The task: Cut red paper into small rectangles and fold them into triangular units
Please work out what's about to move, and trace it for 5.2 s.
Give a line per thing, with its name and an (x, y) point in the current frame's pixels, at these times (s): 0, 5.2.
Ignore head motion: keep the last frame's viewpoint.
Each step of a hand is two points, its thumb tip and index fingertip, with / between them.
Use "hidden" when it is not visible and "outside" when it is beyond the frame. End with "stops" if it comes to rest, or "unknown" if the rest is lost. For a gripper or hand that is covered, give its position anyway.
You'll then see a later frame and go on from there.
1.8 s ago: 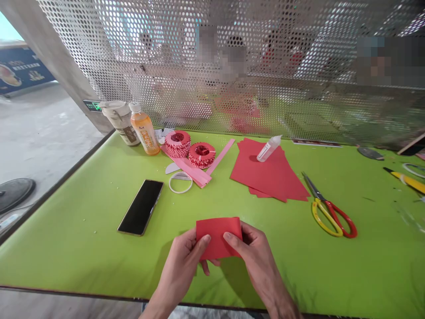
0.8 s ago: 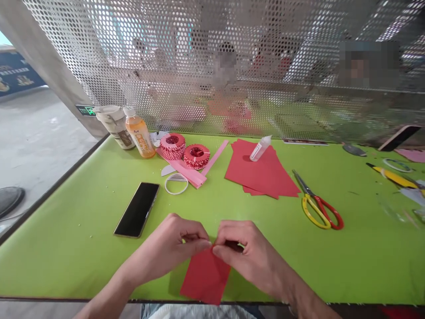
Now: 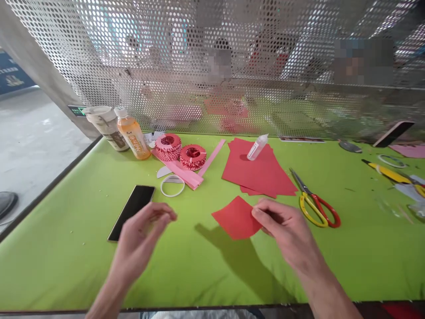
folded red paper: (237, 218) (185, 219)
scissors with red and yellow handles: (311, 197) (227, 253)
left hand: (171, 220)/(173, 212) (181, 220)/(180, 217)
right hand: (244, 209)/(252, 228) (264, 288)/(206, 279)

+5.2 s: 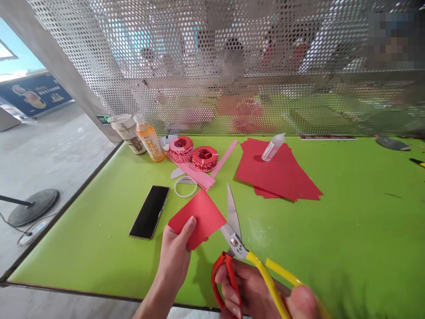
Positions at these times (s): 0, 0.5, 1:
scissors with red and yellow handles: (240, 256) (242, 265) (244, 273)

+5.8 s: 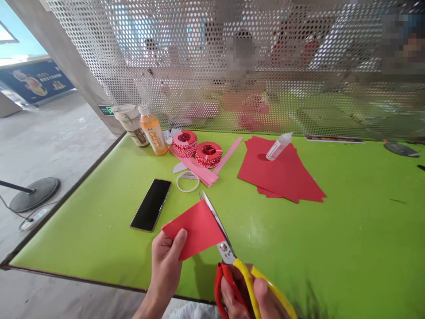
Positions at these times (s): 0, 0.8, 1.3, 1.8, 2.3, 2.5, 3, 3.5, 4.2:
folded red paper: (195, 229) (202, 229) (217, 243) (213, 239) (216, 230) (213, 232) (214, 242) (221, 251) (218, 236)
left hand: (184, 232)/(187, 227) (193, 230)/(196, 235) (210, 252)/(215, 227) (213, 245)/(214, 228) (215, 232)/(221, 229) (216, 237)/(220, 230) (208, 242)/(211, 237) (206, 241)/(214, 240) (211, 239)/(210, 228)

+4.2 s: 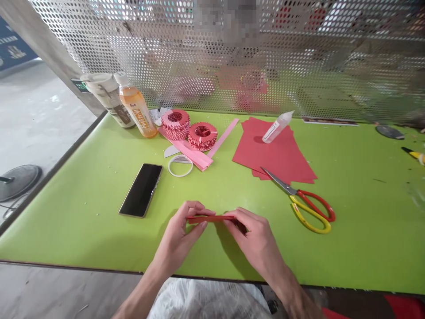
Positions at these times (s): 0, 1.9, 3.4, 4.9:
folded red paper: (212, 219) (213, 228) (218, 225) (219, 232)
left hand: (205, 222)/(204, 212) (196, 216)/(194, 231) (212, 220)/(211, 240) (209, 227)/(202, 249)
right hand: (226, 217)/(220, 224) (227, 214)/(241, 234) (220, 221)/(220, 236) (226, 218)/(230, 241)

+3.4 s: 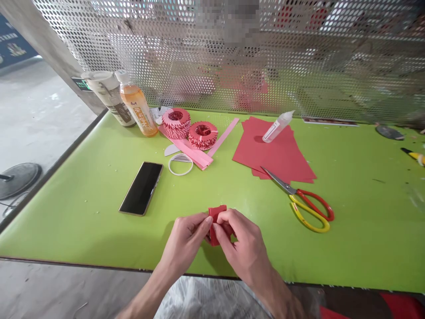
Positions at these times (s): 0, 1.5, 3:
folded red paper: (218, 223) (219, 230) (215, 212)
left hand: (212, 219)/(211, 238) (209, 225)/(202, 247) (197, 213)/(191, 189)
right hand: (220, 220)/(220, 234) (226, 216)/(229, 239) (225, 205)/(232, 227)

